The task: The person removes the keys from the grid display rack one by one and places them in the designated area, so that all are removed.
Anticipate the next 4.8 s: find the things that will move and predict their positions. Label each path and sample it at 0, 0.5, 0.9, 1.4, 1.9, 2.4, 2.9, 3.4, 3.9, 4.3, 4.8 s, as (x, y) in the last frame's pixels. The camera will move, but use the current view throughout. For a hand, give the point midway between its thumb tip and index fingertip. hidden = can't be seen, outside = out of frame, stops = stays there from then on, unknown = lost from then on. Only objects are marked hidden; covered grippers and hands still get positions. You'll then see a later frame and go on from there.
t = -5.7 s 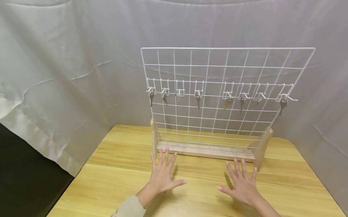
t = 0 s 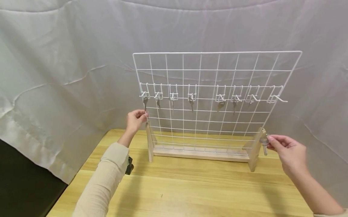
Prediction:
silver key on a ring: (264, 143) (251, 161) (237, 173) (221, 182) (216, 186) (213, 188) stops
right hand: (269, 136) (256, 155) (241, 166) (225, 176) (219, 180) (216, 182) (215, 182) (219, 178) (228, 146) (242, 123) (255, 106)

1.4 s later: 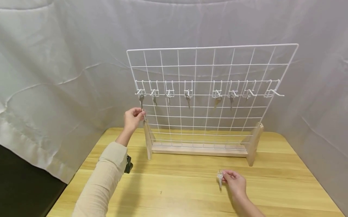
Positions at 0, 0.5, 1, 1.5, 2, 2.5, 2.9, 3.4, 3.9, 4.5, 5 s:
silver key on a ring: (220, 178) (214, 183) (212, 184) stops
silver key on a ring: (247, 98) (247, 98) (247, 98) (247, 98) (247, 98) (247, 98) (247, 98) (247, 98) (247, 98) (249, 101) (250, 107)
right hand: (223, 172) (217, 176) (215, 178) (214, 179) (218, 174) (226, 142) (239, 119) (252, 101) (250, 96) (252, 95) (255, 96)

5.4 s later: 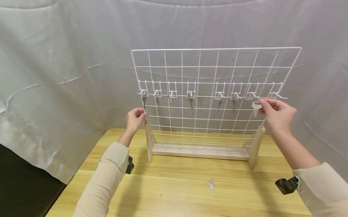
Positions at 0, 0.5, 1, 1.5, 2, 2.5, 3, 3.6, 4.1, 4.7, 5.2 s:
silver key on a ring: (256, 107) (258, 111) (249, 131) (243, 145) (236, 163) (227, 177) (225, 185) stops
right hand: (261, 99) (263, 103) (254, 122) (247, 139) (239, 157) (232, 171) (227, 178) stops

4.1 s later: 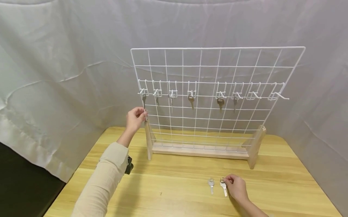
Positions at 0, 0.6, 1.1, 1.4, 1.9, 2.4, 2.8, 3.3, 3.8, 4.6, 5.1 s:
right hand: (225, 180) (226, 181) (226, 180) (227, 180) (228, 173) (235, 144) (241, 122) (241, 103) (237, 97) (238, 98) (241, 101)

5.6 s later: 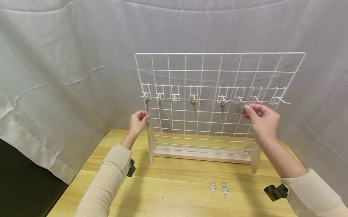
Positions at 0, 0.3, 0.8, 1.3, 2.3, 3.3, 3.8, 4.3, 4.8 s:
silver key on a ring: (240, 110) (238, 113) (240, 128) (236, 147) (237, 186) (237, 192) stops
right hand: (246, 106) (244, 110) (246, 123) (241, 143) (240, 181) (239, 185) stops

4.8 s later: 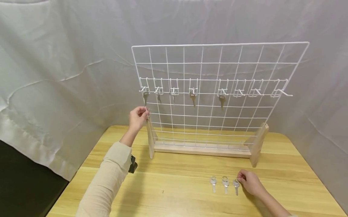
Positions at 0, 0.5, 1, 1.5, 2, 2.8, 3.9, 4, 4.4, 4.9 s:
brass-toned key on a ring: (222, 101) (222, 101) (222, 101) (222, 101) (222, 101) (223, 101) (223, 103) (224, 103) (228, 103) (238, 119)
right hand: (239, 179) (238, 179) (239, 172) (240, 139) (234, 109) (225, 97) (228, 98) (230, 98) (235, 98) (242, 114)

